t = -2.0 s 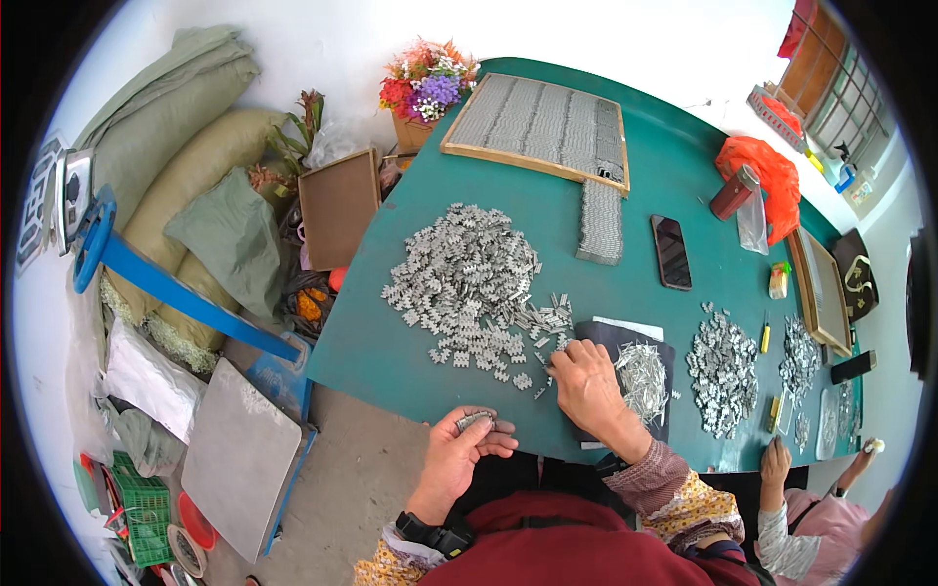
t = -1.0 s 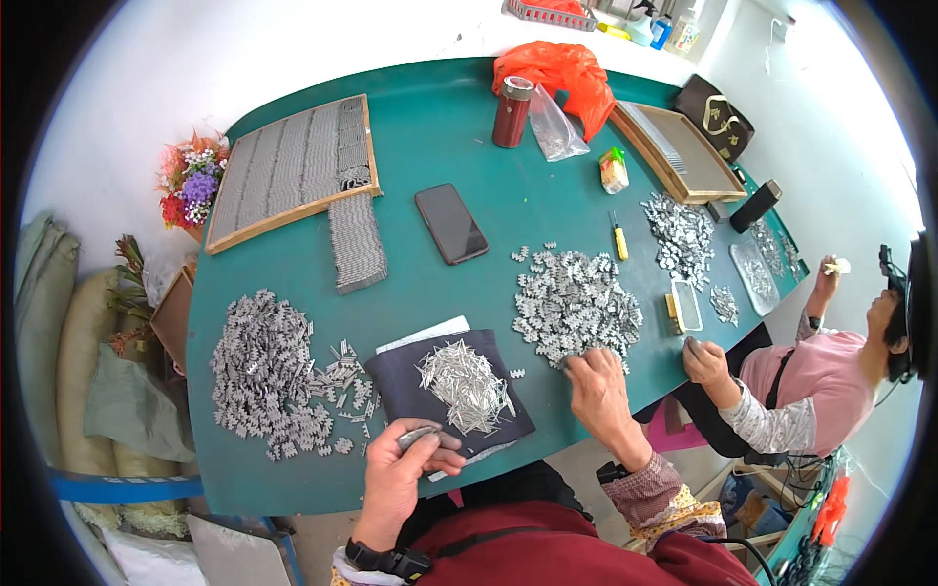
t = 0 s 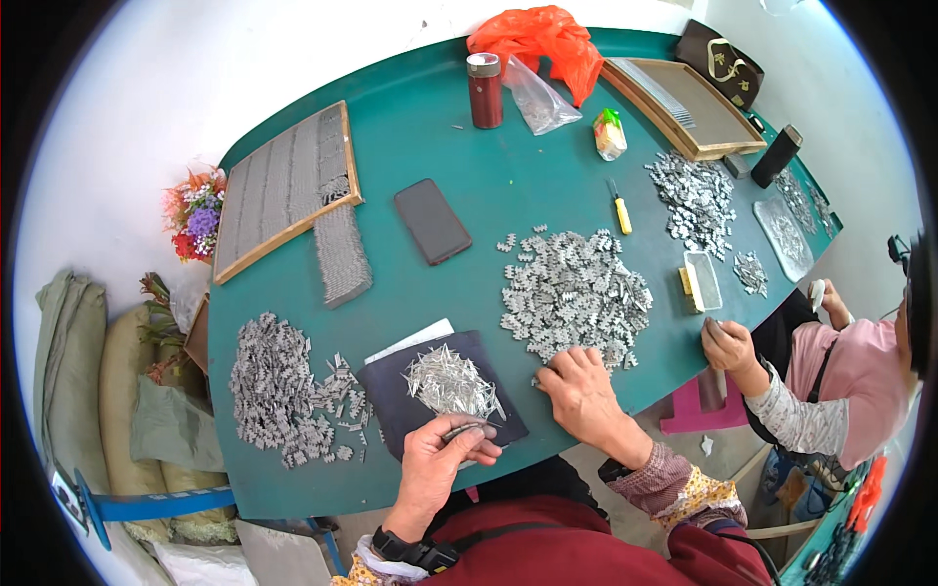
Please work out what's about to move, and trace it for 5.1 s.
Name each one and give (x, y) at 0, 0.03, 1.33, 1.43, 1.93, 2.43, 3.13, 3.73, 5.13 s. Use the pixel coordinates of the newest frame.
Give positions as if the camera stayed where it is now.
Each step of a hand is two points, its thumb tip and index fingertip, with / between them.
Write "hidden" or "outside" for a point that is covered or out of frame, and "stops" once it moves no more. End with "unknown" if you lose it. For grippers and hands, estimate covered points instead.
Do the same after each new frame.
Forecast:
small silver zigzag link: (535, 381) (535, 382) (488, 424) hidden hidden hidden hidden hidden hidden
small silver zigzag link: hidden hidden hidden hidden (566, 368) (518, 407) (500, 425) (499, 433) hidden
right hand: (548, 385)/(548, 378) (548, 385)/(548, 378) (497, 432)/(495, 426) (515, 420)/(513, 412) (567, 373)/(568, 368) (527, 409)/(530, 402) (507, 433)/(510, 423) (509, 436)/(508, 427) (531, 398)/(531, 388)

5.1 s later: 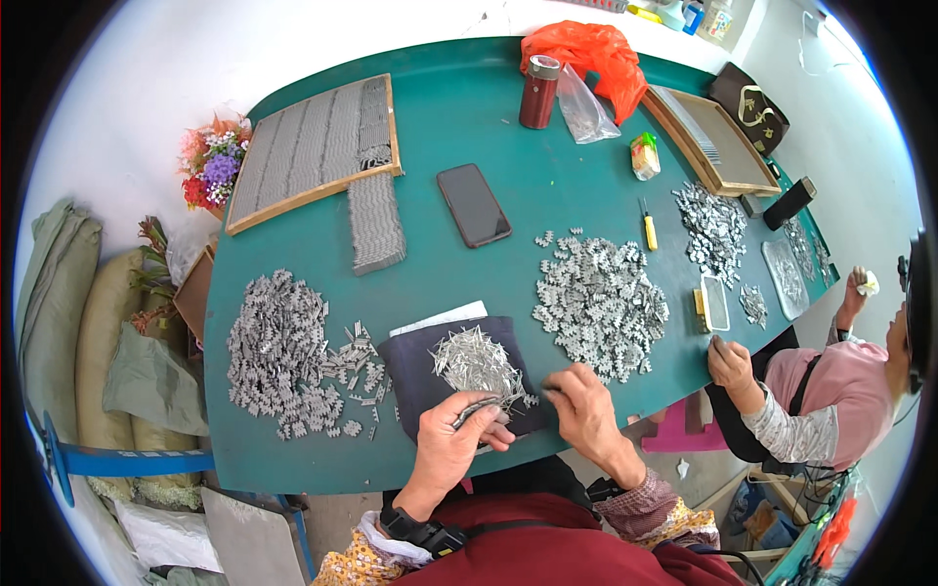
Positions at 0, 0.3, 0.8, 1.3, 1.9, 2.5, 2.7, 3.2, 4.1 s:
partly assembled metal watch band: (475, 409) (472, 411) (480, 416) (479, 415) (483, 413) (484, 413) (483, 416) (483, 423) (401, 446)
small silver zigzag link: (545, 388) (536, 391) (527, 403) (525, 397) (509, 407) (506, 409) (506, 412) hidden hidden
left hand: (496, 409)/(501, 402) (489, 412)/(494, 405) (500, 417)/(502, 411) (496, 416)/(499, 410) (502, 417)/(502, 408) (503, 418)/(503, 409) (500, 418)/(504, 412) (501, 425)/(505, 419) (417, 445)/(420, 443)
right hand: (552, 390)/(554, 380) (540, 401)/(540, 391) (539, 408)/(541, 399) (535, 406)/(537, 396) (526, 419)/(521, 411) (520, 419)/(522, 405) (521, 418)/(522, 408) (518, 421)/(517, 413) (474, 426)/(449, 411)

